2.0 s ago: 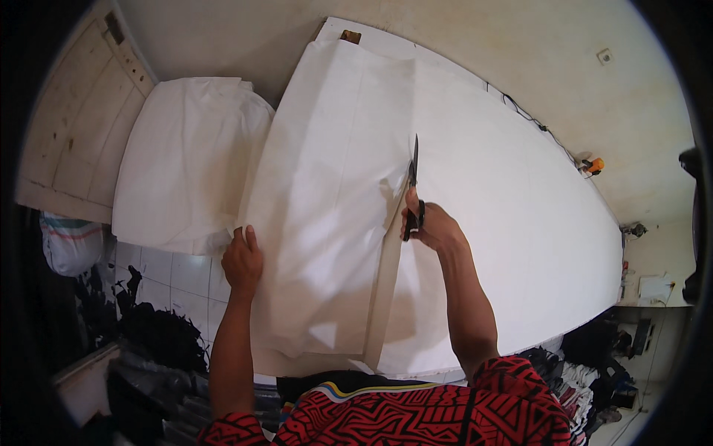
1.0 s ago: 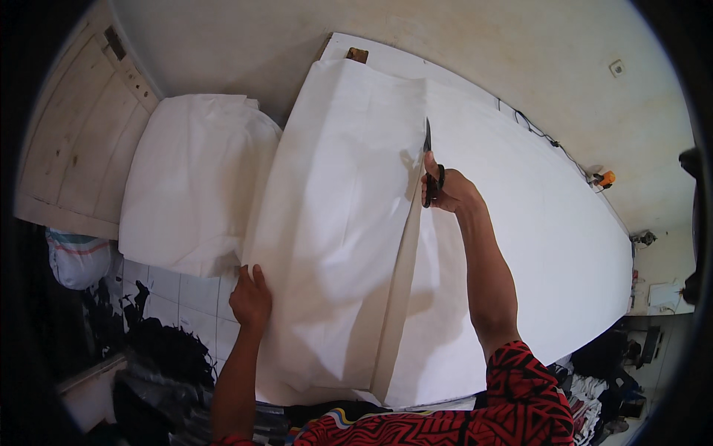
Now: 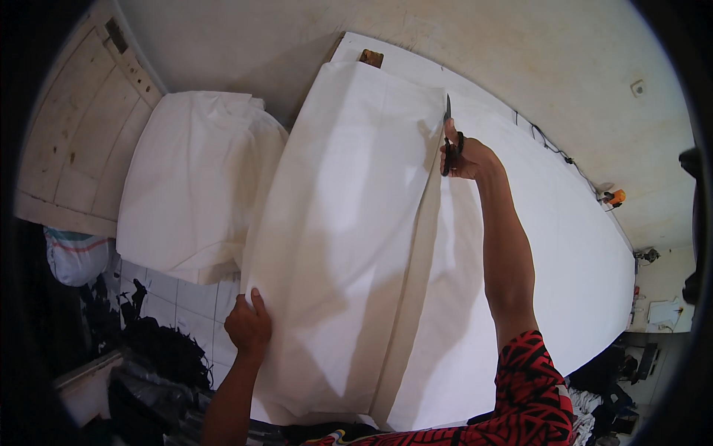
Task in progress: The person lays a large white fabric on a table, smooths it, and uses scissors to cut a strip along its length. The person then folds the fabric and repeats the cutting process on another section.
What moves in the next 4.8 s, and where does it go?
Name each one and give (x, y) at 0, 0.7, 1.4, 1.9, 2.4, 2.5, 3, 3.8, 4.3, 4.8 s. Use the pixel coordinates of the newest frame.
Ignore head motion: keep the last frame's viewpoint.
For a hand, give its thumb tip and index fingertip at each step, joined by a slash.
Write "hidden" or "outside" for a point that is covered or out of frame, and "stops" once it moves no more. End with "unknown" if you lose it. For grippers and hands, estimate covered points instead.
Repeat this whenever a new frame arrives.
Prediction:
black-handled scissors: (449, 136) (449, 115) (454, 134) (482, 381) (467, 409) stops
large white fabric sheet: (340, 229) (337, 229) (332, 239) (328, 257) (277, 289) (283, 292) (307, 279) (296, 292) (282, 305) (278, 311)
long wooden beam: (371, 58) (371, 58) (371, 58) (371, 58) (370, 61) (370, 61) (447, 262) (451, 272) (448, 268) (459, 245)
left hand: (254, 291)/(248, 304) (256, 294)/(250, 305) (257, 291)/(248, 294) (371, 392)/(368, 370) (302, 356)/(294, 344) (322, 368)/(303, 348) (306, 370)/(310, 355) (309, 365)/(309, 350) (313, 360)/(313, 348) (320, 347)/(321, 336)
right hand: (443, 123)/(444, 149) (447, 100)/(447, 125) (455, 133)/(444, 155) (470, 399)/(471, 390) (295, 316)/(307, 296) (304, 293)/(318, 278) (422, 381)/(443, 362) (429, 365)/(445, 349) (416, 354)/(448, 343) (422, 332)/(455, 321)

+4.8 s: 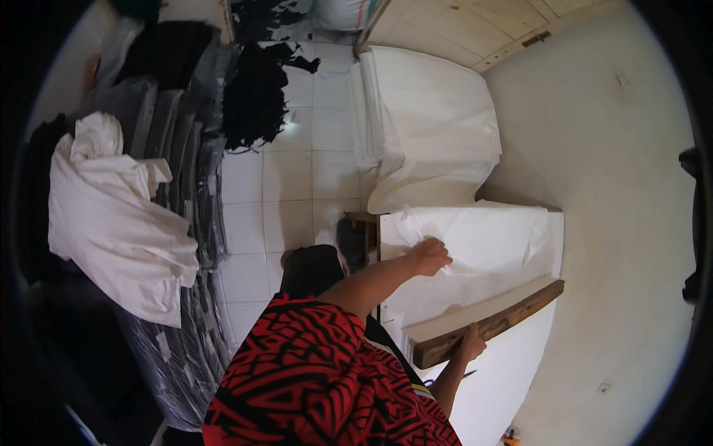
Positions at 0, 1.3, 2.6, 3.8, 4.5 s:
large white fabric sheet: (462, 229) (460, 232) (528, 302) outside outside
long wooden beam: (496, 323) (492, 326) (553, 318) hidden hidden
left hand: (437, 264)/(443, 263) (437, 267)/(441, 263) outside outside outside
right hand: (473, 324)/(476, 342) (472, 324)/(476, 344) (533, 383)/(526, 375) outside outside

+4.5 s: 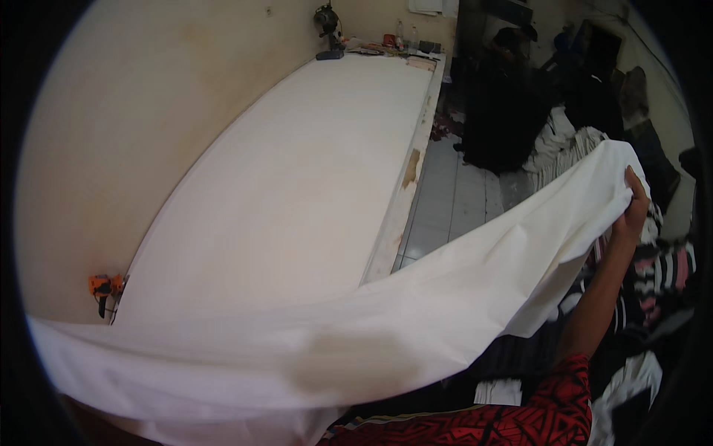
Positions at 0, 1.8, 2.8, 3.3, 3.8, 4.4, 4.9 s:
large white fabric sheet: (345, 346) (362, 87) (351, 85) (328, 105) (329, 106) (368, 62) (362, 70)
dark block weight: (329, 55) (329, 55) (329, 55) (329, 55) (337, 58) (356, 53) (356, 53)
left hand: (53, 225)/(62, 208) (317, 219)/(308, 231) (383, 86)/(383, 97) (396, 104)/(397, 113) (395, 101)/(396, 112) (419, 52)/(411, 50) (414, 86)/(418, 91)
right hand: (630, 172)/(622, 161) (416, 68)/(414, 70) (419, 69)/(418, 62) (349, 58)/(348, 50) (340, 60)/(338, 57) (413, 65)/(408, 68) (413, 57)/(409, 62)

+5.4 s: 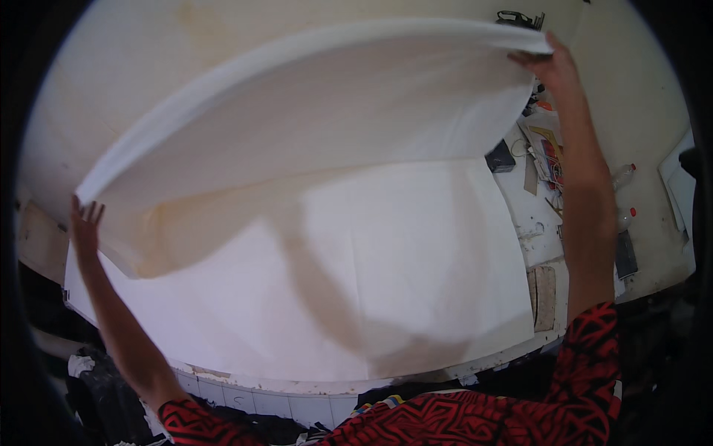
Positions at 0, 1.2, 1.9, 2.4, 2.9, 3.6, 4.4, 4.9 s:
large white fabric sheet: (312, 123) (332, 242) (343, 253) (345, 266) (344, 271) (301, 283) (361, 250) (368, 221)
pale brick weight: (543, 298) (543, 298) (543, 298) (543, 298) (543, 298) (543, 298) (535, 292) (515, 298)
left hand: (74, 209)/(78, 200) (171, 342)/(177, 337) (174, 345)/(181, 352) (168, 345)/(175, 350) (187, 346)/(189, 353) (178, 347)/(178, 351) (405, 374)/(413, 351) (452, 242)/(450, 218)
right hand: (544, 32)/(532, 34) (530, 310)/(520, 306) (520, 320)/(514, 318) (536, 315)/(537, 319) (535, 317)/(538, 321) (506, 304)/(514, 285) (527, 296)/(549, 269) (504, 318)/(525, 279)

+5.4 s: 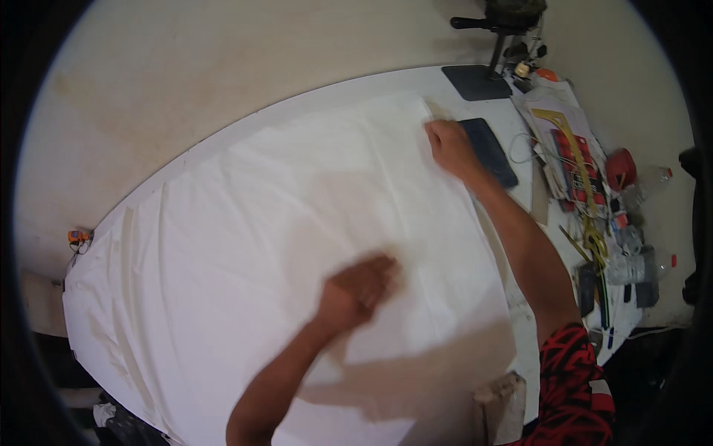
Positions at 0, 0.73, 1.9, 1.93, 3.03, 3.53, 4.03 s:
large white fabric sheet: (295, 268) (305, 242) (276, 261) (276, 261) (276, 261) (276, 261) (83, 357)
dark block weight: (489, 152) (489, 152) (474, 138) (468, 133) (135, 427) hidden hidden
left hand: (386, 287)/(388, 266) (324, 153)/(316, 135) (492, 237)/(484, 211) (492, 237)/(485, 212) outside/(251, 439) outside outside
right hand: (431, 136)/(428, 131) (423, 97)/(422, 89) (457, 143)/(474, 117) (452, 139)/(468, 110) (183, 405)/(170, 394) (138, 420)/(130, 414) (98, 383)/(93, 377)

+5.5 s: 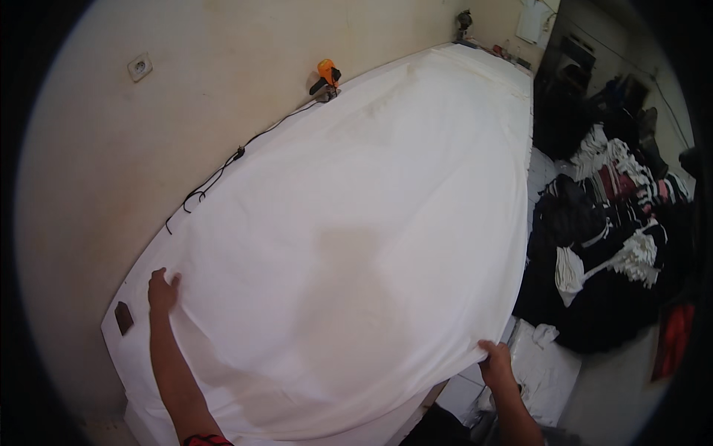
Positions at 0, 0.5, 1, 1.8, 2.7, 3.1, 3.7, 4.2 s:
large white fabric sheet: (362, 229) (315, 278) (274, 296) (251, 296) (332, 289) (311, 301) (347, 272) (351, 301)
left hand: (173, 275)/(160, 269) (159, 245)/(153, 244) unknown
right hand: (480, 342)/(476, 340) (493, 290)/(491, 277) outside/(531, 425) outside (384, 419)/(382, 420) (400, 384)/(392, 377) (470, 281)/(465, 283) (482, 241)/(483, 245)

